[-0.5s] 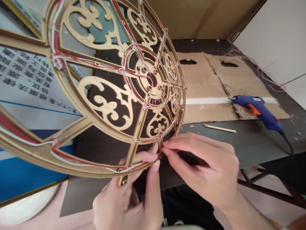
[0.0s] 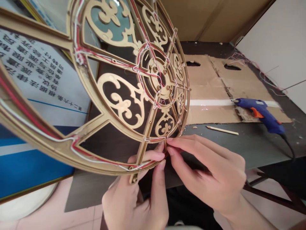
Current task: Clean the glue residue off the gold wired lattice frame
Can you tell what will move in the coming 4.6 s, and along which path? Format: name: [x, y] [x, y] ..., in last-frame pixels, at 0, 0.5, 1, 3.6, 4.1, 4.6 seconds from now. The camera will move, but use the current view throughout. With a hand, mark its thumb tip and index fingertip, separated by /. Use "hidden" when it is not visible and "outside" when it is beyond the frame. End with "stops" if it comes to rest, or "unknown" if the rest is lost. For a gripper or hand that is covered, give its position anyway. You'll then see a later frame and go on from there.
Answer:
gold wired lattice frame: [157, 77] [155, 77] [156, 78] hidden [165, 70] hidden
right hand: [175, 146]/[167, 146] [178, 144]/[168, 149] [179, 147]/[168, 150] [181, 141]/[175, 153] [182, 143]/[179, 155] [181, 146]/[176, 154]

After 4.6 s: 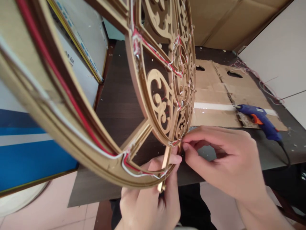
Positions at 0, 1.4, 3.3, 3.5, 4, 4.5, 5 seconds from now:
right hand: [188, 145]/[184, 153] [187, 148]/[181, 154] [185, 145]/[180, 152] [183, 144]/[178, 150] [182, 145]/[179, 149] [179, 144]/[177, 147] [176, 144]/[176, 147]

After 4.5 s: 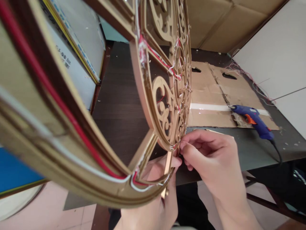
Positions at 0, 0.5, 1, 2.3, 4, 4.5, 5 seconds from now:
gold wired lattice frame: [178, 74] [180, 74] [179, 74] [176, 72] [164, 83] [164, 83] [166, 81]
left hand: [164, 162]/[170, 158] [162, 164]/[171, 157] [164, 164]/[170, 154] [164, 161]/[167, 151] [159, 171]/[168, 153] [164, 177]/[169, 156] unknown
right hand: [180, 148]/[179, 151] [177, 148]/[177, 151] [179, 146]/[176, 151] [175, 146]/[178, 147] [188, 161]/[206, 167] [191, 158]/[196, 163] [186, 154]/[185, 162]

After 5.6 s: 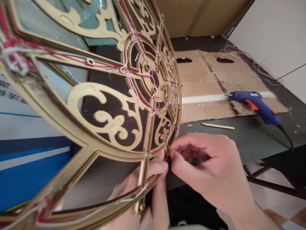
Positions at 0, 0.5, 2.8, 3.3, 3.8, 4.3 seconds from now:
gold wired lattice frame: [149, 77] [149, 77] hidden [134, 85] [134, 84] [133, 96]
left hand: [148, 184]/[163, 171] [153, 179]/[160, 160] unknown
right hand: [173, 156]/[169, 164] [175, 155]/[171, 164] [185, 173]/[174, 167] [182, 173]/[172, 163] [180, 180]/[168, 165] [190, 196]/[178, 190]

